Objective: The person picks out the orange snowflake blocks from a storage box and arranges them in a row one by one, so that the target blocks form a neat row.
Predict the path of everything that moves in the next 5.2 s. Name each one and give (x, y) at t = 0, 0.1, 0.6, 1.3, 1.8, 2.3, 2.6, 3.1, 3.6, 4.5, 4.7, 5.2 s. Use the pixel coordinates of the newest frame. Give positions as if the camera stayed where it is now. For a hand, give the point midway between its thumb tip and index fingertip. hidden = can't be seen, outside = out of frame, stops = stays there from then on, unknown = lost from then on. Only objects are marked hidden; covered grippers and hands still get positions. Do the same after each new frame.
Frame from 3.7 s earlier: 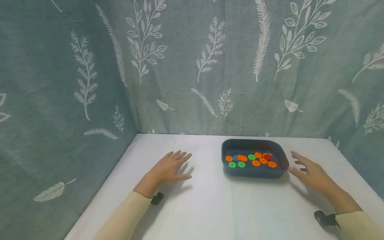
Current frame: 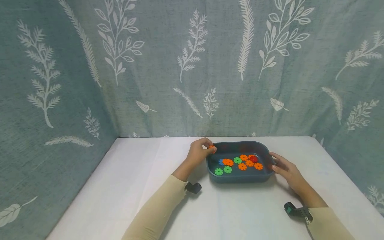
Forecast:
orange snowflake block: (212, 147) (211, 148) (211, 157) (198, 154) (190, 161) stops
left hand: (209, 148) (208, 147) (208, 154) (195, 152) (187, 157) (185, 160) (184, 160) (189, 152) (218, 147) (226, 159) stops

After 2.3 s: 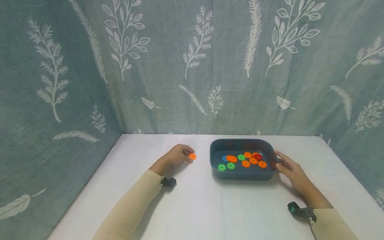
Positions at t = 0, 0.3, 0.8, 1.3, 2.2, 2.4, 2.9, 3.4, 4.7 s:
left hand: (189, 157) (188, 157) (192, 149) (222, 145) (230, 157) (230, 159) (232, 158) (232, 159) (212, 151)

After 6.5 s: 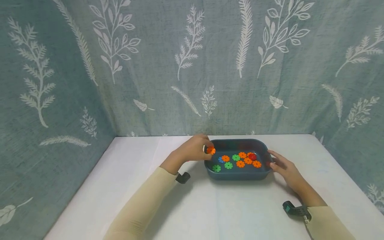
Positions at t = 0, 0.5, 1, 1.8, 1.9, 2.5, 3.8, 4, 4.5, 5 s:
orange snowflake block: (211, 151) (179, 167) (179, 167) (170, 160) stops
left hand: (207, 153) (182, 155) (175, 168) (166, 160) (167, 159) (168, 159) (167, 159) (168, 159) (168, 158) (182, 151)

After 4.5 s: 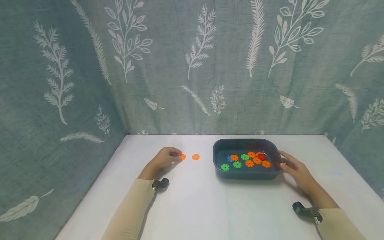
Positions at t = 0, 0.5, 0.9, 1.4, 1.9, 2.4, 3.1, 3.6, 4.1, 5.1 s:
left hand: (177, 156) (191, 149) (213, 145) (230, 150) (234, 151) (233, 155) (229, 159) (231, 158) (230, 159) (226, 152)

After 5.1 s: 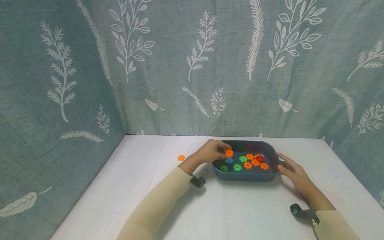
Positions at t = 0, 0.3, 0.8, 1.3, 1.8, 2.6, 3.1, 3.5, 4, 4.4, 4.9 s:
orange snowflake block: (229, 153) (225, 151) (218, 151) (206, 152) (191, 150) (174, 155) (170, 157) stops
left hand: (225, 153) (221, 152) (214, 152) (202, 152) (188, 151) (170, 156) (166, 157) (167, 158) (167, 158) (170, 153) (192, 148)

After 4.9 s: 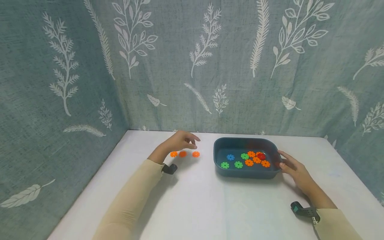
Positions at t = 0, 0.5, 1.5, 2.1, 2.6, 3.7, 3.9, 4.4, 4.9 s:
orange snowflake block: (249, 163) (249, 163) (249, 163) (249, 163) (249, 161) (247, 155) (244, 155) (235, 154) (223, 154)
left hand: (194, 144) (224, 150) (246, 159) (244, 162) (244, 161) (244, 155) (240, 155) (231, 154) (220, 154)

